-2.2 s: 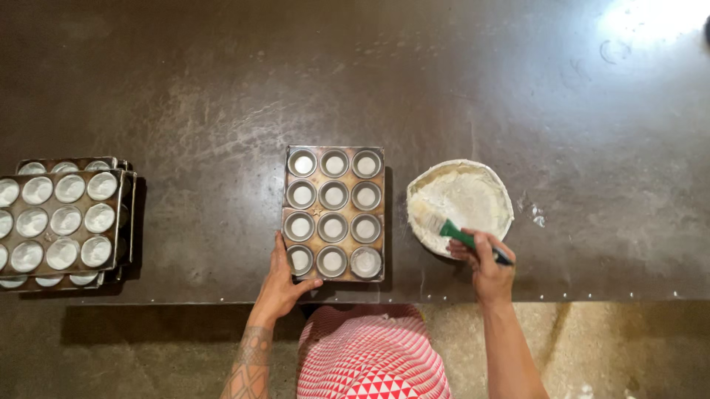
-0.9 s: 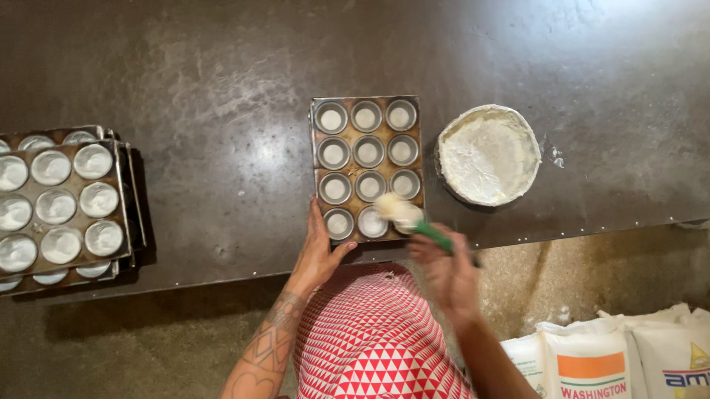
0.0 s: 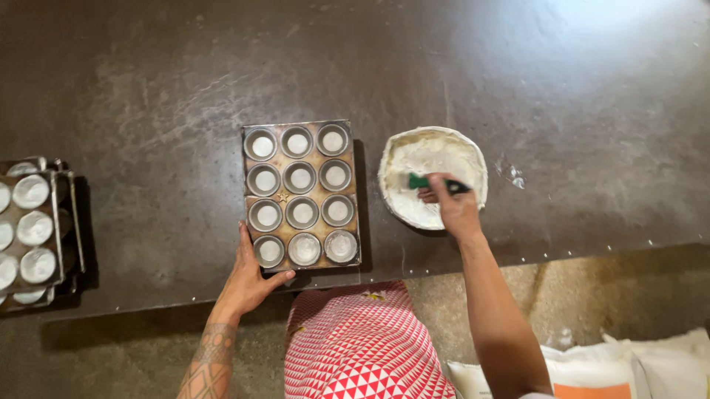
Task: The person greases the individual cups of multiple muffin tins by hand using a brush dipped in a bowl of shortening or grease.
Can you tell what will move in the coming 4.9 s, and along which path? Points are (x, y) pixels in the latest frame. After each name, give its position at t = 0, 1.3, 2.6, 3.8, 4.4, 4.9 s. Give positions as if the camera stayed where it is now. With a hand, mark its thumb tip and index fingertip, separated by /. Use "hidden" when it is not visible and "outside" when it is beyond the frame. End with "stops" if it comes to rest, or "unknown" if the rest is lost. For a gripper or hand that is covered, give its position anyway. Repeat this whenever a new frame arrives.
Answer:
green-handled pastry brush: (420, 182) (255, 256) (417, 174) (353, 203) (419, 216) (451, 165)
left hand: (293, 275)/(236, 223) (280, 270)/(243, 225) (300, 276)/(242, 223) (292, 276)/(233, 221) (291, 275)/(234, 219) (297, 276)/(237, 220)
right hand: (435, 178)/(427, 180) (255, 274)/(255, 272) (432, 170)/(424, 170) (362, 185)/(352, 197) (425, 224)/(430, 213) (459, 164)/(459, 166)

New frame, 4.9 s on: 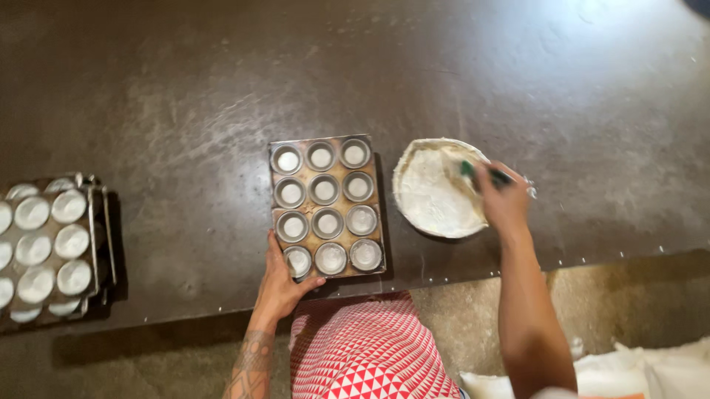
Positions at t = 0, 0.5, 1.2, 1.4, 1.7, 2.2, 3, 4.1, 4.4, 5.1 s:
green-handled pastry brush: (470, 170) (345, 251) (345, 220) (420, 245) (452, 229) (475, 165) (299, 238) (455, 227) (470, 177) (391, 206)
right hand: (478, 169)/(477, 170) (366, 277)/(349, 256) (376, 213)/(354, 214) (461, 249)/(427, 236) (459, 237)/(461, 230) (483, 165)/(482, 168) (312, 261)/(304, 251) (466, 241)/(470, 231) (472, 191)/(474, 178) (407, 233)/(400, 214)

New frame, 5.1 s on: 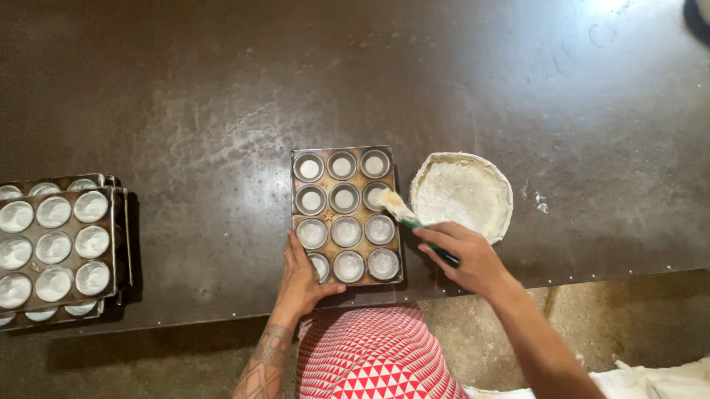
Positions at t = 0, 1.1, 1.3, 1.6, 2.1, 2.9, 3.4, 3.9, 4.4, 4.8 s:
green-handled pastry brush: (412, 224) (480, 228) (486, 203) (481, 180) (397, 227) (368, 196) (479, 249) (508, 215) (338, 228) (307, 181)
right hand: (426, 250)/(420, 232) (485, 239)/(489, 229) (489, 220)/(488, 207) (484, 182)/(486, 179) (425, 241)/(421, 226) (397, 195)/(374, 193) (486, 255)/(489, 248) (530, 215)/(516, 213) (360, 256)/(344, 235) (298, 173)/(312, 184)

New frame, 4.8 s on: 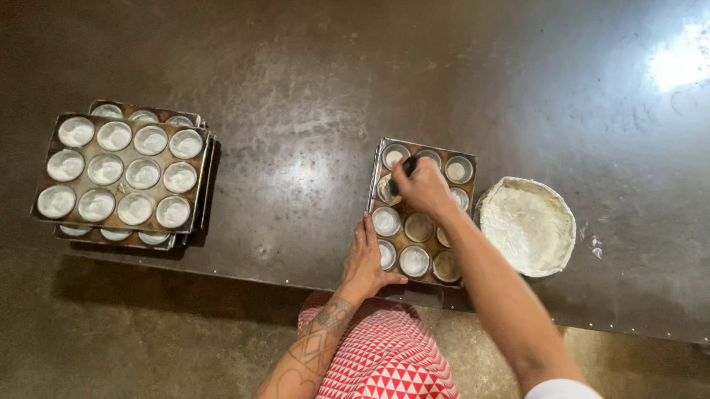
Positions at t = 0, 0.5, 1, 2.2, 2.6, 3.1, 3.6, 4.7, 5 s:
green-handled pastry brush: (401, 176) (514, 249) (583, 256) (471, 159) (540, 208) (575, 240) (571, 233) (487, 182) (547, 257)
right hand: (395, 167)/(403, 180) (549, 257)/(527, 246) (582, 266)/(589, 256) (470, 146)/(468, 155) (587, 228)/(550, 207) (578, 256)/(583, 241) (611, 239)/(589, 236) (522, 188)/(495, 181) (557, 272)/(557, 261)

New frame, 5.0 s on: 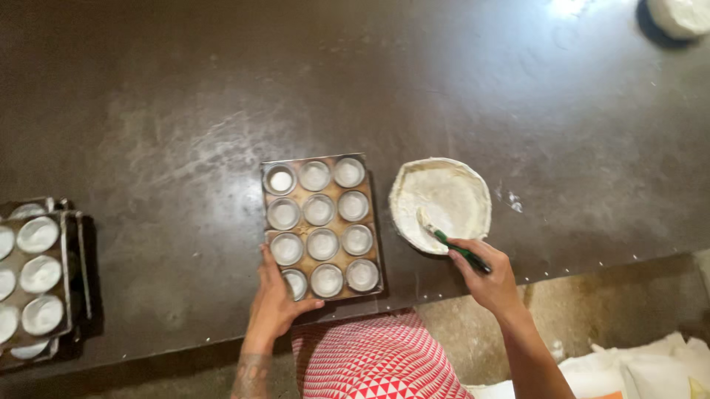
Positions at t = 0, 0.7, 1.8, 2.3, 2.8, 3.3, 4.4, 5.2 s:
green-handled pastry brush: (444, 238) (473, 199) (293, 157) (388, 251) (398, 237) (453, 194) (390, 268) (443, 195)
twelve-cup metal muffin tin: (321, 227) (321, 227) (321, 227) (321, 227) (324, 212) (208, 215) outside outside
left hand: (322, 306)/(258, 247) (327, 307)/(262, 248) (314, 305)/(253, 243) (312, 292)/(261, 244) (286, 283)/(274, 260) (139, 310)/(138, 293) (83, 351)/(70, 351) (329, 312)/(259, 266)
right hand: (456, 252)/(455, 240) (499, 199)/(487, 199) (292, 138)/(293, 156) (420, 245)/(396, 244) (429, 235)/(406, 230) (437, 204)/(418, 199) (413, 279)/(408, 264) (437, 203)/(436, 198)

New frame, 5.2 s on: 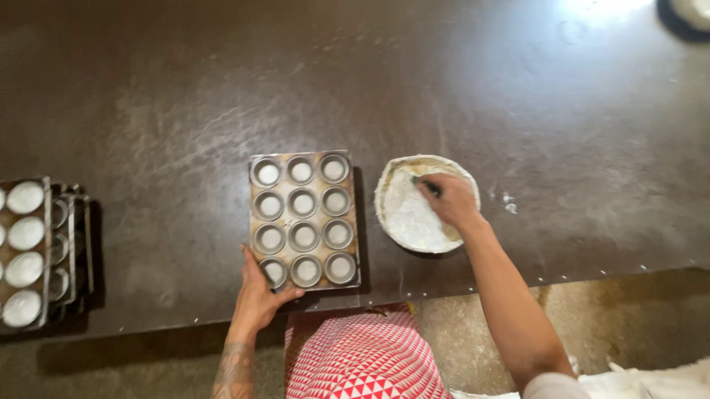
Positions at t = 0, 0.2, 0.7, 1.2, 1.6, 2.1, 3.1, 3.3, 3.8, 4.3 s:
green-handled pastry brush: (423, 183) (431, 213) (351, 287) (366, 263) (441, 263) (429, 179) (304, 284) (296, 261) (393, 269) (462, 216)
left hand: (303, 293)/(238, 246) (304, 296)/(238, 247) (295, 290)/(236, 242) (289, 288)/(234, 241) (295, 289)/(242, 243) (301, 291)/(246, 245) (286, 291)/(241, 243) (282, 291)/(237, 244) (277, 289)/(237, 244) (285, 289)/(241, 243)
right hand: (416, 191)/(417, 185) (461, 209)/(444, 209) (365, 318)/(346, 298) (392, 259)/(373, 258) (458, 270)/(455, 262) (429, 189)/(430, 181) (315, 311)/(308, 298) (284, 257)/(296, 265) (418, 284)/(404, 264) (462, 211)/(467, 212)

